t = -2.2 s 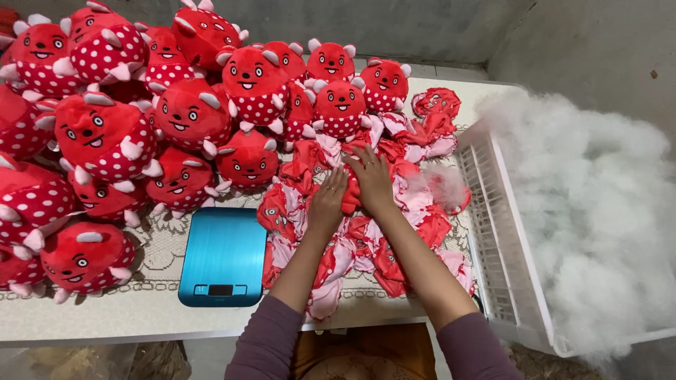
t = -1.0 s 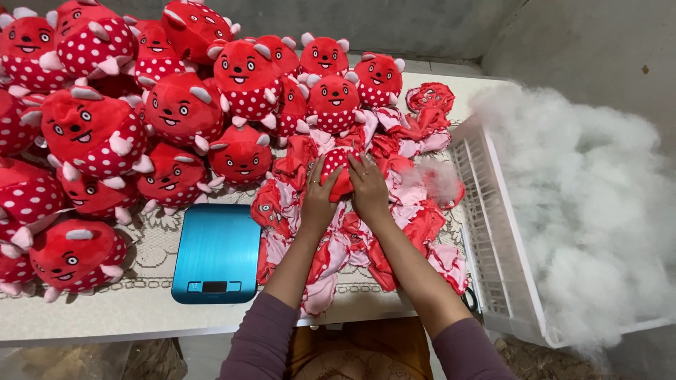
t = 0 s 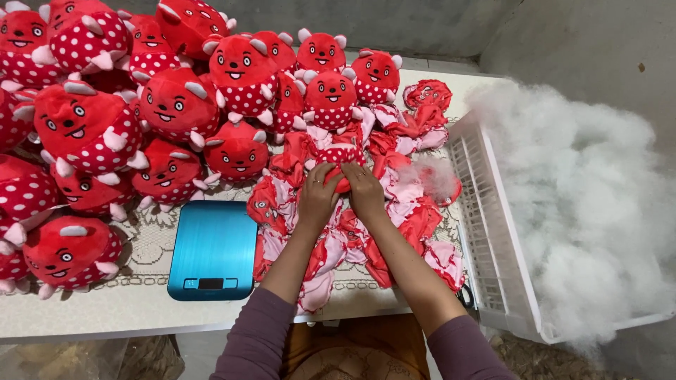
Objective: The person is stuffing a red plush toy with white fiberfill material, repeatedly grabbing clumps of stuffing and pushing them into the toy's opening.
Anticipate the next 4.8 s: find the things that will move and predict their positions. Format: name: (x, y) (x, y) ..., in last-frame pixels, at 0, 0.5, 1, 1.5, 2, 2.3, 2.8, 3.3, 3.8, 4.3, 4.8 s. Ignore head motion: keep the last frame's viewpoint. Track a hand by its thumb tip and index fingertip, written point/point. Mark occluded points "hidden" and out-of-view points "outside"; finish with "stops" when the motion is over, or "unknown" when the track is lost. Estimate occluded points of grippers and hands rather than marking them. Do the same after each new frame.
clump of white fiberfill: (432, 176) (432, 176) (432, 176) (432, 176) (432, 176) (432, 176) (425, 175) (399, 181) (418, 175) (431, 180) (431, 180)
small tuft of white fiberfill: hidden hidden hidden hidden hidden hidden hidden hidden hidden (359, 170) (343, 179)
left hand: (339, 185)/(341, 174) (332, 185)/(341, 169) (329, 183)/(332, 175) (336, 179)/(337, 178) (330, 175)/(333, 166) (349, 191)/(342, 165) (389, 182)/(397, 155) (383, 188)/(390, 166) (390, 174)/(377, 176) (365, 186)/(354, 147) (339, 181)/(334, 156)
right hand: (349, 176)/(342, 165) (349, 184)/(340, 162) (343, 180)/(338, 164) (351, 181)/(343, 172) (349, 176)/(340, 164) (356, 182)/(347, 156) (395, 173)/(396, 163) (402, 180)/(397, 169) (422, 180)/(425, 164) (367, 175)/(354, 162) (345, 186)/(343, 175)

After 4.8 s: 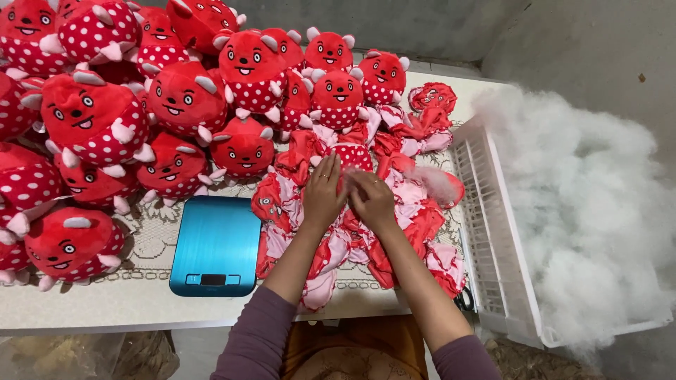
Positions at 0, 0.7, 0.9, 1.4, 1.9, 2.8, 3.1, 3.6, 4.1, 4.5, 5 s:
small tuft of white fiberfill: (348, 179) (363, 167) (368, 165) (353, 175) hidden hidden hidden hidden hidden hidden hidden
left hand: (343, 182)/(340, 157) (352, 179)/(347, 155) (352, 179)/(345, 154) (340, 172)/(338, 155) (349, 178)/(353, 162) (338, 181)/(345, 157) (336, 184)/(345, 152) (332, 177)/(341, 156) (334, 183)/(334, 149) (331, 178)/(337, 155) (333, 183)/(339, 153)
right hand: (349, 187)/(348, 176) (359, 165)/(363, 161) (364, 164)/(368, 158) (348, 176)/(348, 174) (356, 147)/(355, 140) (346, 157)/(339, 140) (354, 179)/(345, 138) (344, 156)/(336, 141) (344, 173)/(342, 147) (353, 169)/(337, 146) (345, 170)/(333, 142)

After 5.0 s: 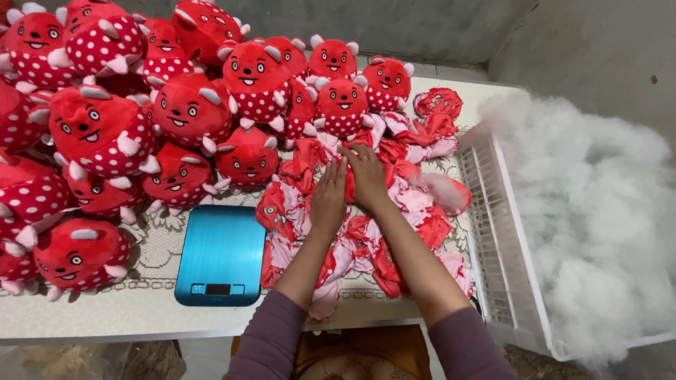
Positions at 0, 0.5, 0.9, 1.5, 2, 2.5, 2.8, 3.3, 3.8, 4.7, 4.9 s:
left hand: (337, 189)/(344, 160) (342, 188)/(351, 164) (341, 188)/(349, 167) (337, 191)/(341, 160) (339, 192)/(344, 161) (338, 192)/(346, 163) (338, 192)/(350, 173) (343, 187)/(350, 177) (342, 193)/(351, 174) (342, 189)/(354, 170) (343, 187)/(354, 169)
right hand: (349, 177)/(337, 149) (355, 167)/(344, 147) (349, 160)/(342, 149) (352, 196)/(354, 163) (352, 185)/(348, 179) (357, 181)/(352, 178) (357, 185)/(354, 178) (360, 181)/(353, 162) (362, 186)/(353, 164) (364, 179)/(360, 183) (363, 180)/(359, 178)

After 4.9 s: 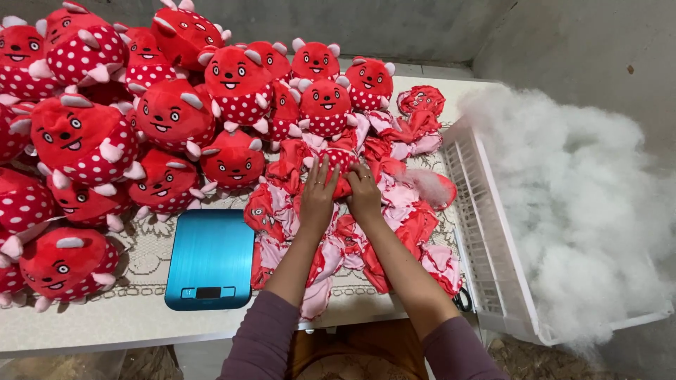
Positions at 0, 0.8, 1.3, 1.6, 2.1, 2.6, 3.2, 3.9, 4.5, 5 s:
clump of white fiberfill: (427, 185) (427, 185) (430, 185) (404, 180) (390, 185) (405, 182) (419, 186) stops
small tuft of white fiberfill: hidden hidden hidden hidden hidden hidden (376, 179) (346, 184) (343, 185) hidden
left hand: (330, 185)/(339, 166) (326, 187)/(335, 169) (353, 181)/(345, 171) (386, 185)/(387, 160) (379, 183)/(380, 173) (377, 180)/(379, 176) (372, 192)/(367, 167) (339, 181)/(330, 172) (338, 186)/(337, 164) (335, 186)/(333, 162)
right hand: (350, 178)/(346, 176) (347, 180)/(337, 161) (392, 184)/(389, 154) (416, 185)/(408, 169) (388, 191)/(391, 163) (416, 185)/(416, 177) (373, 187)/(371, 160) (346, 188)/(345, 183) (347, 181)/(342, 157) (337, 188)/(336, 181)

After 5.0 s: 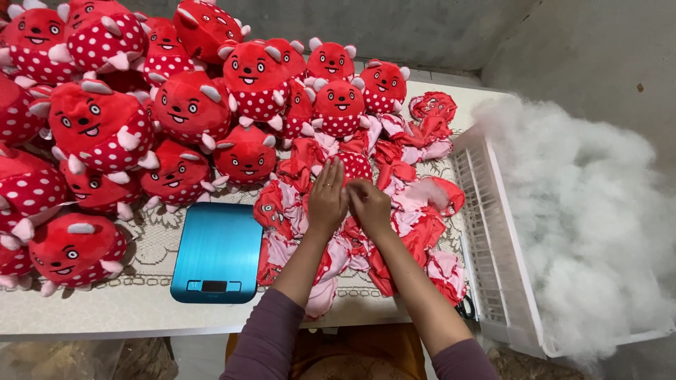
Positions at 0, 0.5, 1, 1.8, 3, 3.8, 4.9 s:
left hand: (344, 187)/(344, 163) (349, 202)/(356, 166) (338, 191)/(347, 161) (333, 193)/(340, 161) (331, 194)/(340, 164) (331, 190)/(340, 162) (337, 191)/(344, 167)
right hand: (346, 189)/(345, 183) (356, 172)/(363, 164) (354, 187)/(355, 175) (363, 176)/(354, 159) (348, 188)/(339, 153) (344, 175)/(348, 153) (355, 191)/(337, 158)

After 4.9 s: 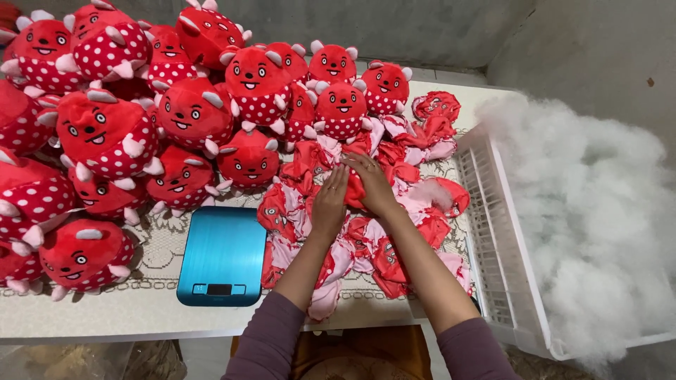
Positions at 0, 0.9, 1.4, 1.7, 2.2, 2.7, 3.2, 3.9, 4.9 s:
red polka-dot plush toy: (354, 185) (350, 176) (350, 174) (349, 171) (350, 172) stops
right hand: (359, 193)/(341, 161) (352, 198)/(354, 166) (361, 187)/(352, 176) (358, 191)/(351, 175) (361, 185)/(352, 166) (360, 189)/(352, 177) stops

